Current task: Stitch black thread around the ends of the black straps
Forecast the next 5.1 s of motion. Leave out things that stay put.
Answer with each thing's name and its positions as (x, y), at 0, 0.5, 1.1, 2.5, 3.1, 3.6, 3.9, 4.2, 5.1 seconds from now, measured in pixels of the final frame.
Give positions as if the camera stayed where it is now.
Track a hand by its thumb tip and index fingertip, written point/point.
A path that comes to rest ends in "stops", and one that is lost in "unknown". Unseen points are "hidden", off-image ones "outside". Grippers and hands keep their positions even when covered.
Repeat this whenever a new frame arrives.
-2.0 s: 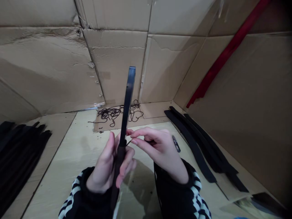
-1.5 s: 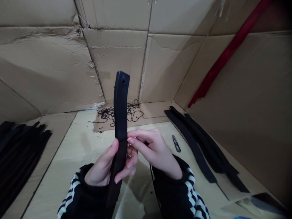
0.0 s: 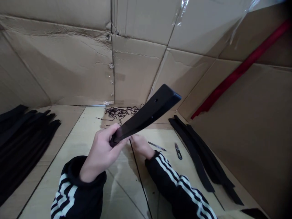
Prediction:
black curved strap with thread wrapping: (128, 129) (128, 127) (126, 128) hidden (129, 129) (122, 124) (124, 125) (126, 129) (128, 128)
long black thread: (141, 179) (140, 182) (140, 182) hidden (138, 178) (137, 175) (137, 175) (140, 181) (133, 163)
black thread snips with silver blades: (128, 144) (132, 141) (128, 138) (125, 139) (127, 140) (147, 148) (150, 148) (132, 145) (137, 175)
right hand: (129, 136)/(130, 138) (133, 143)/(139, 140) (140, 137)/(141, 149) (135, 137)/(135, 151) (138, 137)/(138, 151) (146, 148)/(153, 155) (144, 146)/(152, 149) (135, 144)/(138, 147) (133, 179)/(137, 177)

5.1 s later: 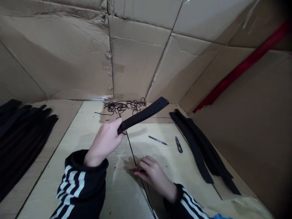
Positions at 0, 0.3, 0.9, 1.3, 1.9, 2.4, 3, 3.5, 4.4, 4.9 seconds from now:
black curved strap with thread wrapping: (129, 123) (127, 120) (131, 124) (137, 127) (143, 122) (147, 121) (135, 122) (132, 121) (134, 122) (137, 122)
long black thread: (134, 158) (144, 184) stops
flat pointed metal blade: (158, 141) (158, 141) (158, 141) (158, 141) (158, 141) (158, 141) (158, 141) (158, 141) (158, 135) (186, 130)
left hand: (125, 128)/(121, 132) (131, 125)/(127, 127) (141, 132)/(141, 133) (140, 140)/(140, 128) (137, 129)/(146, 127) (143, 129)/(152, 124) (134, 124)/(141, 120) (132, 125)/(137, 121) (132, 126)/(142, 122) (133, 128)/(144, 126)
right hand: (134, 173)/(138, 171) (136, 173)/(135, 164) (139, 150)/(141, 143) (140, 140)/(136, 145) (143, 133)/(141, 139) (145, 131)/(146, 138) (178, 148)/(179, 147) (184, 151)/(182, 150) (158, 141)/(159, 141) (168, 134)/(168, 133)

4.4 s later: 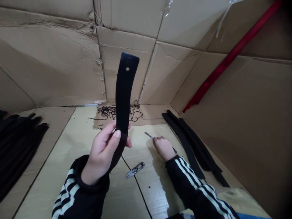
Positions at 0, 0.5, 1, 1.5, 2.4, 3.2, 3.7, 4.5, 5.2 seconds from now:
black curved strap with thread wrapping: (122, 125) (125, 125) (128, 125) (127, 126) (129, 128) (132, 131) (131, 128) (127, 125) (125, 121)
flat pointed metal blade: (151, 136) hidden (155, 140) hidden hidden hidden hidden (138, 117) (123, 126)
left hand: (120, 129)/(129, 125) (121, 131)/(131, 128) (125, 135)/(136, 131) (124, 134)/(135, 133) (125, 135)/(133, 137) (120, 134)/(141, 129) (122, 127)/(138, 145) (120, 124)/(132, 140) (118, 123)/(124, 143)
right hand: (152, 142)/(153, 141) (156, 134)/(156, 133) (135, 139)/(133, 138) (137, 137)/(135, 136) (150, 123)/(149, 118) (144, 116)/(148, 119) (139, 114)/(149, 128) (141, 109)/(149, 121) (119, 124)/(131, 135)

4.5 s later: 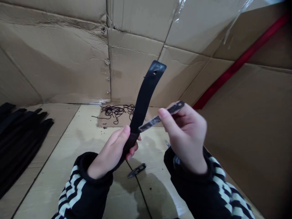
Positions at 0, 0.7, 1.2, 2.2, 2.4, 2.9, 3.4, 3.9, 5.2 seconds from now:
black curved strap with thread wrapping: (136, 125) (131, 123) (134, 124) (129, 125) hidden (9, 102) outside (16, 130) (29, 136)
black curved strap: hidden hidden hidden hidden hidden (189, 147) (189, 147) (191, 153) (129, 138)
long black thread: (140, 187) (140, 187) (140, 187) (140, 187) (140, 187) (140, 187) (140, 187) (140, 187) (131, 163)
flat pointed metal blade: (161, 117) (142, 124) (157, 115) (149, 122) (217, 123) (173, 166) (170, 167) stops
left hand: (129, 123)/(139, 140) (127, 123)/(131, 142) (131, 124)/(135, 142) (128, 123)/(131, 141) (99, 112)/(112, 126) (25, 107)/(9, 106) (10, 135)/outside (28, 136)/(2, 127) (131, 142)/(129, 138)
right hand: (153, 110)/(160, 123) (130, 124)/(140, 135) (154, 107)/(162, 119) (155, 110)/(162, 123) (205, 121)/(203, 123) (174, 173)/(170, 168) (195, 167)/(199, 160) (196, 167)/(201, 169) (127, 190)/(129, 173)

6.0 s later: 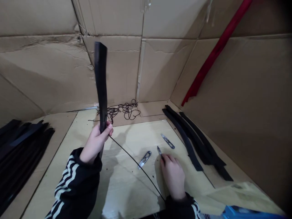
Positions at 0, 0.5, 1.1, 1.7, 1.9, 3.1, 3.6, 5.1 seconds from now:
black curved strap: (103, 119) (78, 120) (78, 121) (93, 121) (93, 125) (83, 129) (85, 130) (86, 122)
long black thread: (137, 164) (107, 173) (105, 161) (103, 146) (105, 145) (109, 150) stops
black thread snips with silver blades: (145, 159) (145, 159) (145, 161) (143, 138) (142, 127) (121, 127) (120, 128) (119, 128)
flat pointed metal blade: (161, 155) (156, 150) (159, 152) stops
left hand: (115, 125)/(112, 126) (94, 127)/(95, 128) (94, 127)/(98, 129) (103, 123)/(107, 127) (102, 122)/(107, 127) (105, 124)/(105, 129) (108, 127)/(107, 131) (111, 129)/(109, 129)
right hand: (164, 159)/(163, 156) (162, 152)/(159, 153) (150, 161)/(142, 153) unknown

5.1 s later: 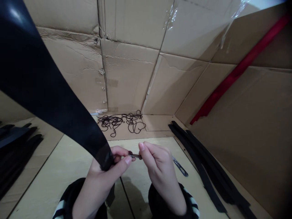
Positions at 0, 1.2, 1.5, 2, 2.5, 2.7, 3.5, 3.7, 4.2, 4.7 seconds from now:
black curved strap: (94, 141) (94, 141) (96, 137) (95, 137) (92, 133) (106, 137) (147, 139) (152, 145) (158, 151) (132, 149)
long black thread: (125, 192) (125, 196) (122, 194) (124, 199) (122, 157) (109, 174) (142, 139) (147, 146) (170, 186) (169, 183)
black thread snips with silver blades: (138, 156) (137, 155) (144, 145) (136, 165) (143, 168) (149, 169) (149, 169) (149, 169) hidden hidden
left hand: (130, 158)/(127, 157) (128, 156)/(125, 158) (126, 148)/(124, 154) (125, 150)/(121, 155) (98, 136)/(114, 132) (107, 137)/(117, 131) (137, 148)/(143, 156) (143, 152)/(153, 179) (142, 156)/(160, 186) (140, 156)/(136, 147)
right hand: (139, 143)/(150, 162) (137, 142)/(144, 162) (145, 136)/(146, 152) (138, 170)/(135, 166) (119, 158)/(115, 175) (109, 177)/(114, 193) (150, 138)/(149, 154) (154, 143)/(156, 156) (162, 145)/(155, 154) (153, 159)/(155, 174)

